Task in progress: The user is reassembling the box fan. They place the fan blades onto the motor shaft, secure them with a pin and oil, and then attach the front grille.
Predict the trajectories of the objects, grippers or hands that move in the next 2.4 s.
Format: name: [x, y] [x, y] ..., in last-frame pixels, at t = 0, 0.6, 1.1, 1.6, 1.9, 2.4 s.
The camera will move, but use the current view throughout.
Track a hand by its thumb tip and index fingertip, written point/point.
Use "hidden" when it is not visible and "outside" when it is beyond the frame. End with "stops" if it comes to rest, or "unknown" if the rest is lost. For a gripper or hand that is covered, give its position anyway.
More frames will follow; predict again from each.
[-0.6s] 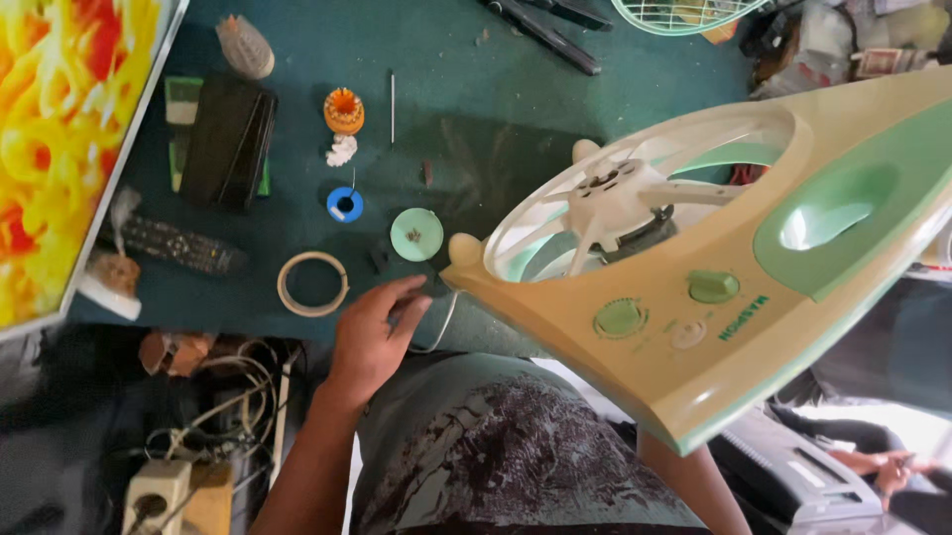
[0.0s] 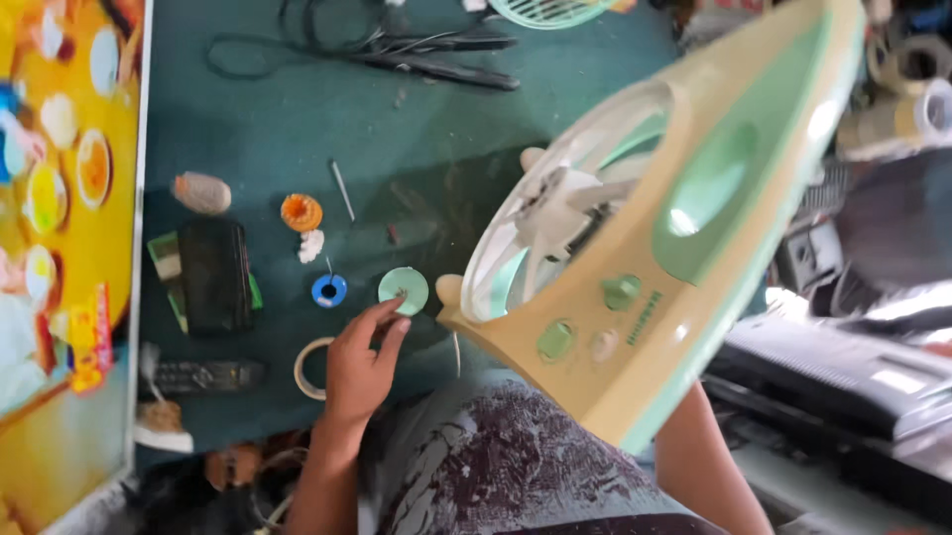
left hand: [404, 337]/[403, 313] [468, 418]/[481, 400] [804, 386]/[766, 331] [735, 363]/[707, 321] [597, 469]/[617, 470] [818, 442]/[795, 413]
right hand: [627, 302]/[630, 297] [641, 354]/[640, 327] [776, 335]/[702, 306] [743, 391]/[720, 365] [729, 354]/[719, 374] [721, 373]/[713, 390]

